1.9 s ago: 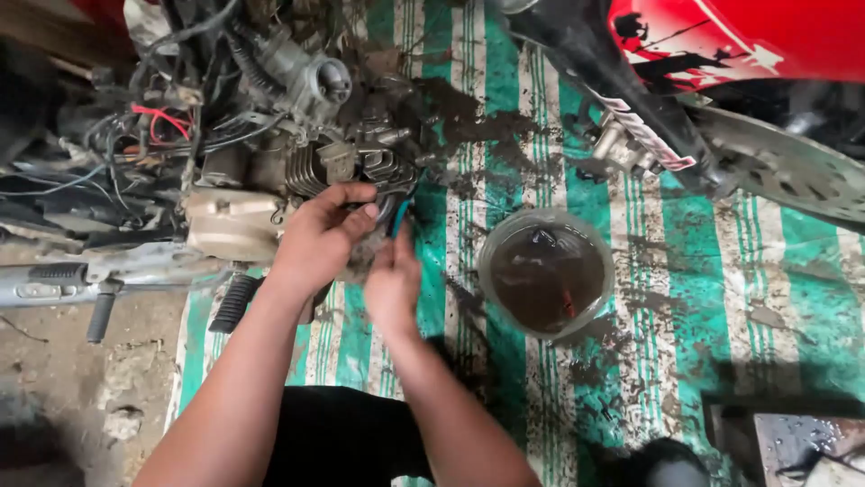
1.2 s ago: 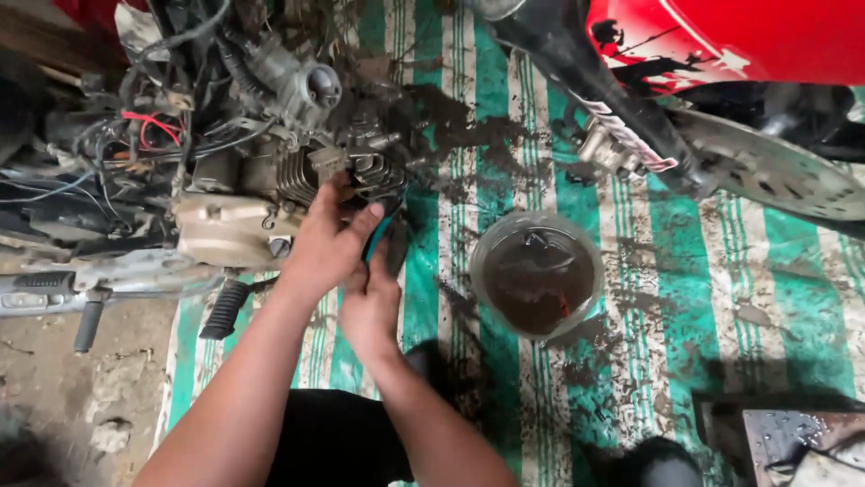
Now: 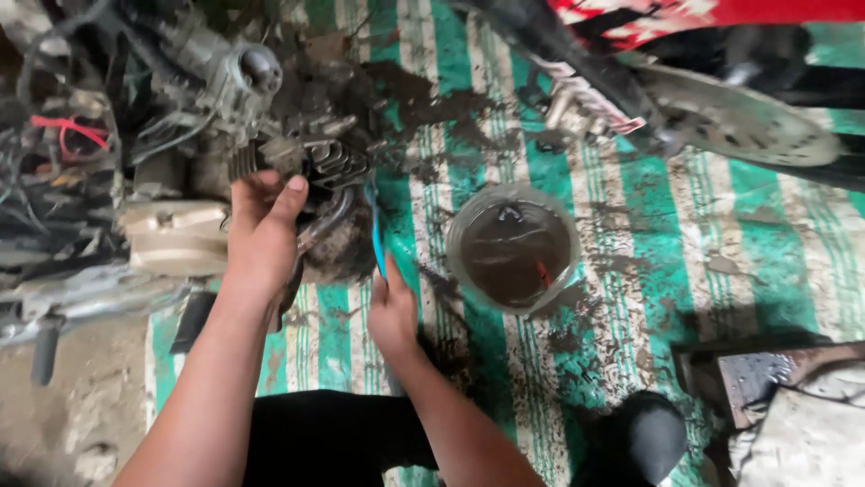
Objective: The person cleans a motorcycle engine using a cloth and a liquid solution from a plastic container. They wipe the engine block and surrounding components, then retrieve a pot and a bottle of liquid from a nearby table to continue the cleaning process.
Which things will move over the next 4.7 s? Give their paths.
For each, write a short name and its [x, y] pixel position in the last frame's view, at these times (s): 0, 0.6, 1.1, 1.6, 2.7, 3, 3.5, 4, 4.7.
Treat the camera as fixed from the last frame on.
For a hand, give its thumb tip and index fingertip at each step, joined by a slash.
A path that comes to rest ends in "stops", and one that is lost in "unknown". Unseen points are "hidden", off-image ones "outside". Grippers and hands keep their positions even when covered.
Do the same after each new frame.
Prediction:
blue toothbrush: [376, 233] [503, 233] hidden hidden hidden hidden hidden hidden hidden
dark wet cloth: [510, 214] [510, 214] [515, 214] [512, 203] [386, 177] [399, 141] [412, 144] [401, 151] [394, 177]
left hand: [296, 175]/[277, 176] [310, 222]/[303, 200] [318, 215]/[312, 198] [320, 216]/[319, 202] [291, 216]/[293, 197] [276, 217]/[283, 199] [304, 200]/[306, 186] [297, 209]/[298, 190] [280, 218]/[282, 204]
right hand: [378, 282]/[385, 256] [532, 247]/[535, 256] [497, 236]/[503, 233] [514, 188]/[530, 184] [397, 180]/[392, 162] [389, 143]/[401, 123] [401, 140]/[405, 130] [403, 150]/[414, 136] [398, 169]/[410, 160]

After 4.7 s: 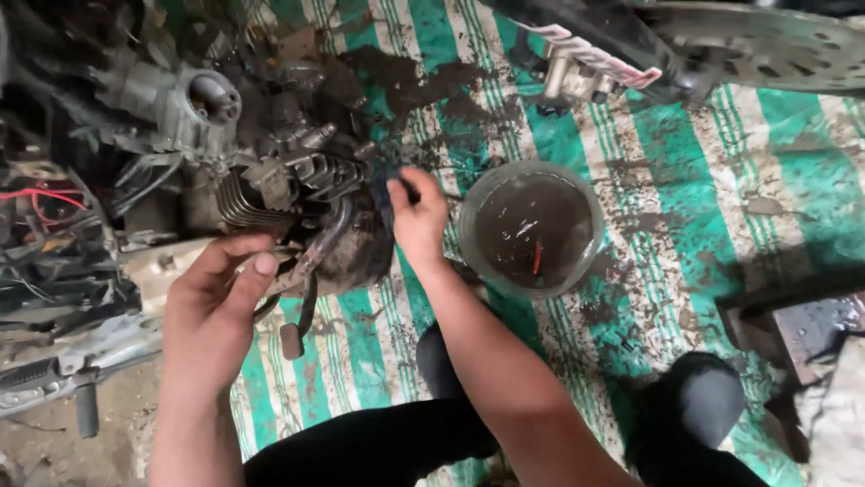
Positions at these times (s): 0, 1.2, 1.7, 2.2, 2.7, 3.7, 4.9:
dark wet cloth: [387, 193] [377, 187] [364, 189] [385, 175] [378, 177] [379, 187] [388, 185]
left hand: [266, 269]/[267, 251] [270, 282]/[273, 257] [263, 299]/[268, 270] [251, 310]/[260, 279] [271, 305]/[275, 269] [283, 309]/[290, 278] [222, 349]/[225, 314]
right hand: [390, 183]/[401, 171] [384, 182]/[378, 153] [377, 196]/[363, 171] [382, 156]/[382, 143] [386, 166]/[390, 152] [373, 171]/[364, 158] [399, 164]/[393, 150]

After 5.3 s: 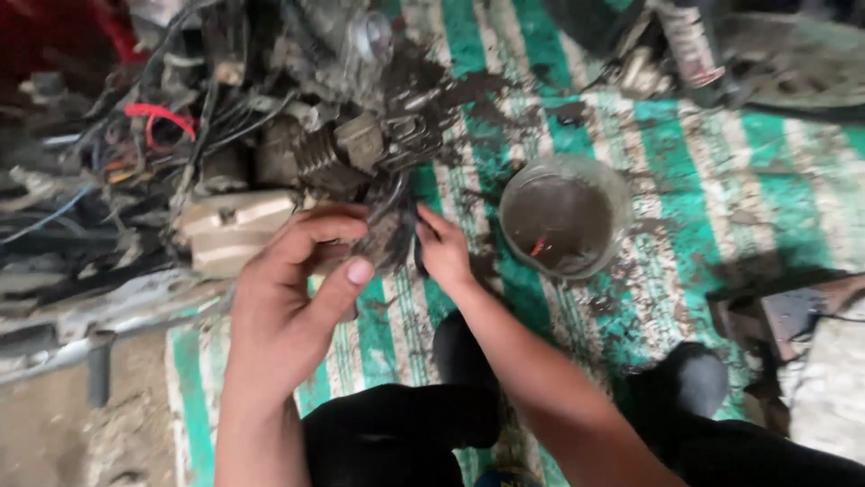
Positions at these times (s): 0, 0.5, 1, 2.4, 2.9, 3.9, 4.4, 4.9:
dark wet cloth: [418, 248] [529, 230] [550, 223] [579, 186] [562, 169] [431, 159] [423, 124] [421, 100]
left hand: [364, 267]/[362, 232] [341, 279]/[338, 244] [338, 282]/[331, 249] [381, 312]/[381, 264] [387, 311]/[385, 267] [452, 260]/[443, 228] [458, 254]/[455, 219] [505, 238]/[495, 211]
right hand: [424, 222]/[425, 203] [535, 226]/[537, 202] [560, 220]/[558, 223] [575, 207]/[569, 190] [539, 169]/[555, 173] [440, 152]/[437, 138] [426, 121]/[422, 99] [438, 113]/[420, 107]

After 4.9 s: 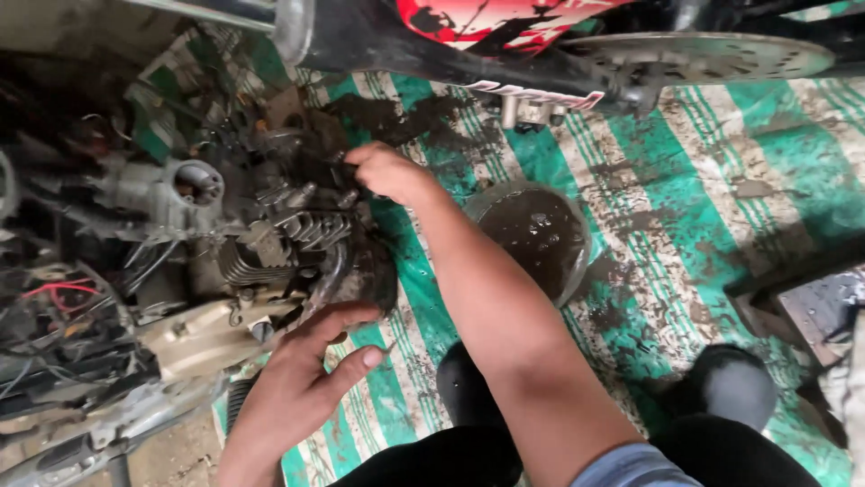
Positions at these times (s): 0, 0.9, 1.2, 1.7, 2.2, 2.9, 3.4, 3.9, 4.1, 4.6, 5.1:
dark wet cloth: [346, 170] [387, 181] [362, 177] [355, 158] [379, 193] [388, 189] [353, 171] [354, 170] [359, 179] [328, 154] [324, 141]
left hand: [376, 357]/[376, 319] [359, 357]/[361, 319] [361, 354]/[364, 315] [354, 351]/[361, 314] [374, 340]/[379, 304] [373, 335]/[375, 298] [364, 331]/[367, 299] [341, 343]/[345, 311] [338, 345]/[342, 315] [312, 356]/[320, 321] [310, 362]/[318, 326]
right hand: [366, 178]/[349, 175] [392, 196]/[369, 165] [377, 204]/[351, 165] [367, 169]/[355, 148] [394, 197]/[380, 185] [383, 183]/[377, 170] [357, 175]/[353, 163] [362, 175]/[356, 163] [369, 165]/[367, 160] [337, 163]/[322, 164] [302, 155]/[303, 139]

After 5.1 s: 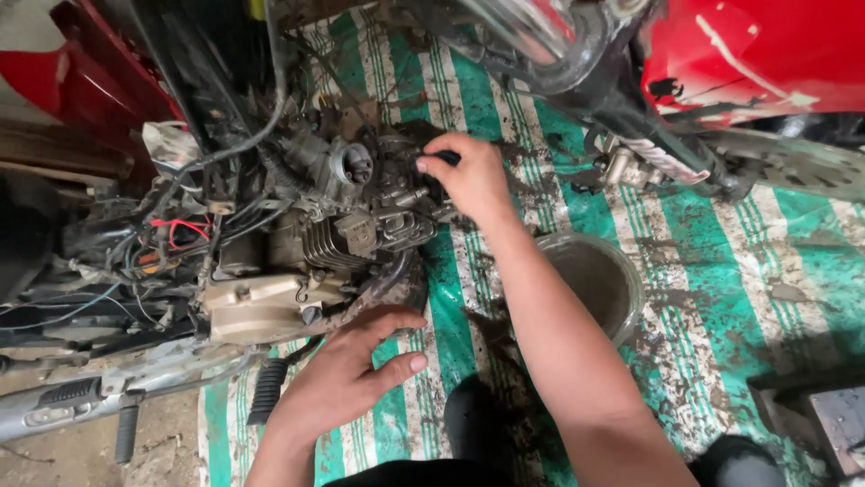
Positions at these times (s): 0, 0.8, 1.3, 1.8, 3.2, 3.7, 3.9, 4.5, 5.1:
dark wet cloth: [443, 160] [444, 169] [445, 174] [449, 156] [495, 215] [519, 202] [502, 217] [433, 178] [451, 203]
left hand: [422, 360]/[422, 327] [420, 362]/[420, 330] [405, 354]/[401, 324] [403, 357]/[400, 327] [424, 377]/[418, 340] [432, 368]/[426, 334] [434, 366]/[427, 332] [416, 363]/[415, 332] [412, 357]/[410, 325]
right hand: [421, 167]/[425, 154] [429, 174]/[427, 165] [439, 184]/[426, 173] [429, 169]/[447, 155] [504, 214]/[507, 198] [514, 200]/[534, 211] [510, 186]/[516, 182] [421, 169]/[421, 162] [433, 175]/[440, 171]

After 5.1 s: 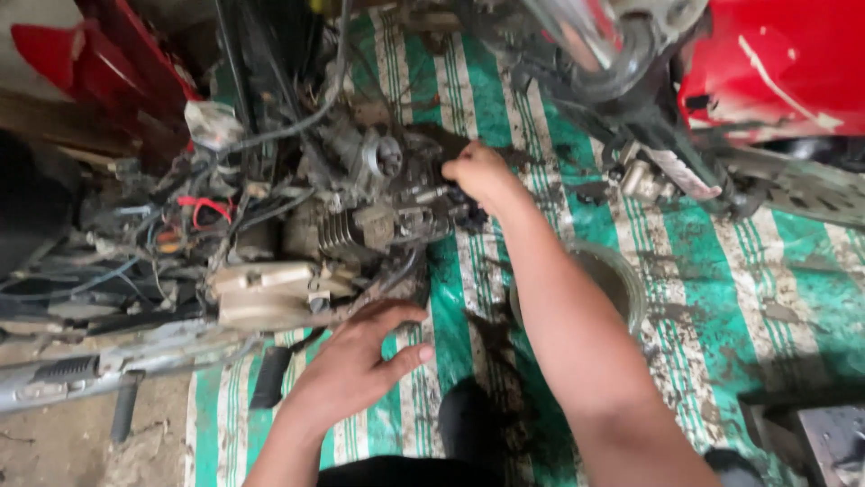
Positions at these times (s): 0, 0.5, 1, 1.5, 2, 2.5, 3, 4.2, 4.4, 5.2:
dark wet cloth: [465, 207] [475, 197] [465, 197] [469, 180] [461, 208] [575, 280] [553, 333] [539, 314] [543, 303] [448, 182]
left hand: [427, 355]/[424, 324] [426, 361]/[419, 328] [424, 364]/[419, 332] [424, 366]/[421, 332] [434, 369]/[429, 335] [438, 371]/[434, 337] [440, 387]/[442, 346] [442, 404]/[441, 360] [437, 409]/[437, 361] [395, 394]/[398, 353]
right hand: [449, 178]/[455, 175] [474, 190]/[474, 172] [474, 182]/[448, 179] [471, 170]/[466, 155] [475, 194]/[446, 177] [550, 258]/[537, 255] [555, 343]/[561, 329] [526, 317]/[545, 304] [539, 299]/[530, 281] [463, 184]/[458, 175]

